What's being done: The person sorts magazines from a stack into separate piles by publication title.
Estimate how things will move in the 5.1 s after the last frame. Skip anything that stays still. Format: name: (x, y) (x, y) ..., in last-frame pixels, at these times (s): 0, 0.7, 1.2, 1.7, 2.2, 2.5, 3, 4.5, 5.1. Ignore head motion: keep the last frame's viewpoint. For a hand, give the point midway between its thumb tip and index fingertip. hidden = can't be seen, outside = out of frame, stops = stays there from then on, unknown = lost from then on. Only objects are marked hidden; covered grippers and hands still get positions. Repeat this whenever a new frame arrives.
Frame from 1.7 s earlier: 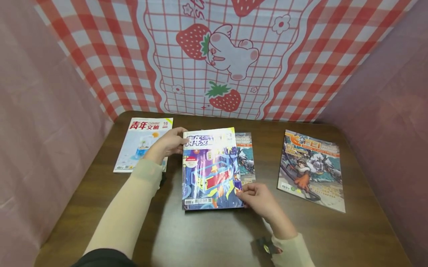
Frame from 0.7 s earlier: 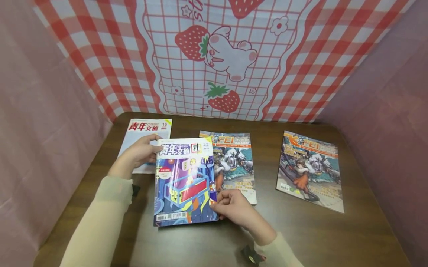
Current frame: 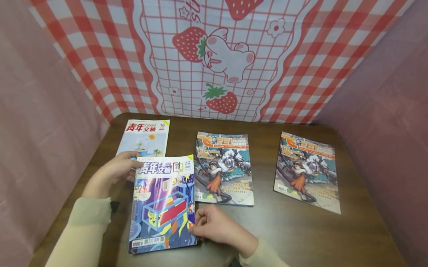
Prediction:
purple illustrated magazine, issue 22: (164, 202) (159, 217) (156, 217) (154, 219) (159, 225) stops
left hand: (150, 163) (140, 180) (139, 184) (138, 183) (135, 176) (145, 169) (166, 156) (192, 155) (192, 155)
right hand: (196, 230) (186, 243) (186, 248) (188, 248) (193, 243) (197, 232) (214, 197) (261, 166) (260, 165)

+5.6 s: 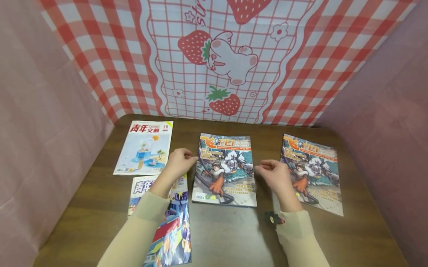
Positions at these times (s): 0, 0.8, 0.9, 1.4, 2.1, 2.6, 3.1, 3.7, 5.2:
comic magazine with orange title: (225, 168) (225, 168) (225, 168) (225, 168) (227, 168) (228, 168) (234, 167) (253, 167) (294, 173)
left hand: (199, 155) (204, 159) (204, 160) (206, 162) (204, 162) (205, 162) (210, 159) (227, 158) (265, 157)
right hand: (262, 163) (257, 168) (256, 169) (255, 170) (256, 170) (257, 170) (264, 168) (283, 169) (323, 180)

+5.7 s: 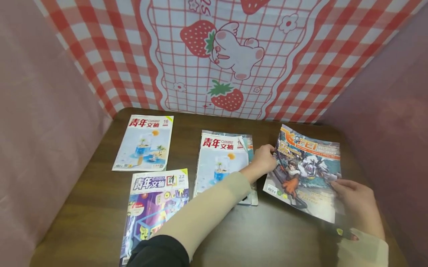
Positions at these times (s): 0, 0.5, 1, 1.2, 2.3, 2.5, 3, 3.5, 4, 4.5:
comic magazine with orange title: (304, 172) (314, 175) stops
left hand: (276, 154) (285, 156) (288, 159) (287, 160) (288, 159) (286, 158) (273, 149) (257, 139) (215, 138) (199, 151)
right hand: (334, 182) (342, 185) (347, 185) (348, 184) (345, 186) (346, 186) (341, 177) (322, 166) (298, 161) (276, 164)

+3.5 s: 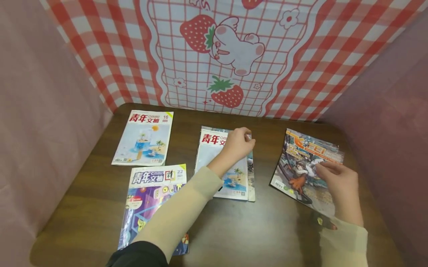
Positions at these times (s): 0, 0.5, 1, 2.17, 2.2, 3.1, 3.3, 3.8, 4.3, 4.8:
left hand: (256, 136) (214, 134) (197, 147) (199, 157) (200, 158) (199, 163) (199, 162) (200, 161) (202, 157) (199, 153)
right hand: (321, 164) (296, 159) (274, 161) (253, 165) (253, 165) (246, 168) (246, 168) (246, 168) (247, 168) (245, 161)

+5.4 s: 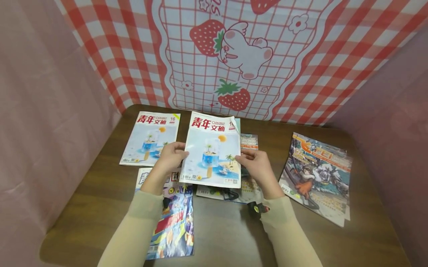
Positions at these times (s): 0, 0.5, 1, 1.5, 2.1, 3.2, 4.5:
white magazine with popsicle picture and creased corner: (212, 149) (201, 146) (190, 143) (176, 141) (161, 137) (151, 137) (154, 138)
left hand: (192, 148) (181, 145) (171, 142) (158, 141) (146, 138) (139, 135) (148, 131)
right hand: (241, 152) (230, 146) (219, 141) (204, 138) (190, 134) (180, 136) (189, 136)

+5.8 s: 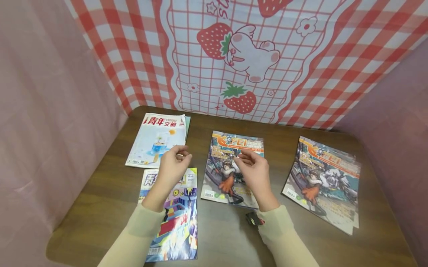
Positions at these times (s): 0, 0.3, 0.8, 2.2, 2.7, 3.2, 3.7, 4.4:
comic magazine with orange title: (233, 168) (233, 168) (233, 168) (236, 169) (237, 169) (238, 168) (240, 165) (255, 163)
left hand: (194, 152) (196, 155) (198, 159) (213, 167) (214, 167) (215, 164) (219, 158) (231, 156)
right hand: (241, 154) (253, 162) (266, 170) (268, 174) (266, 174) (266, 174) (268, 172) (286, 168)

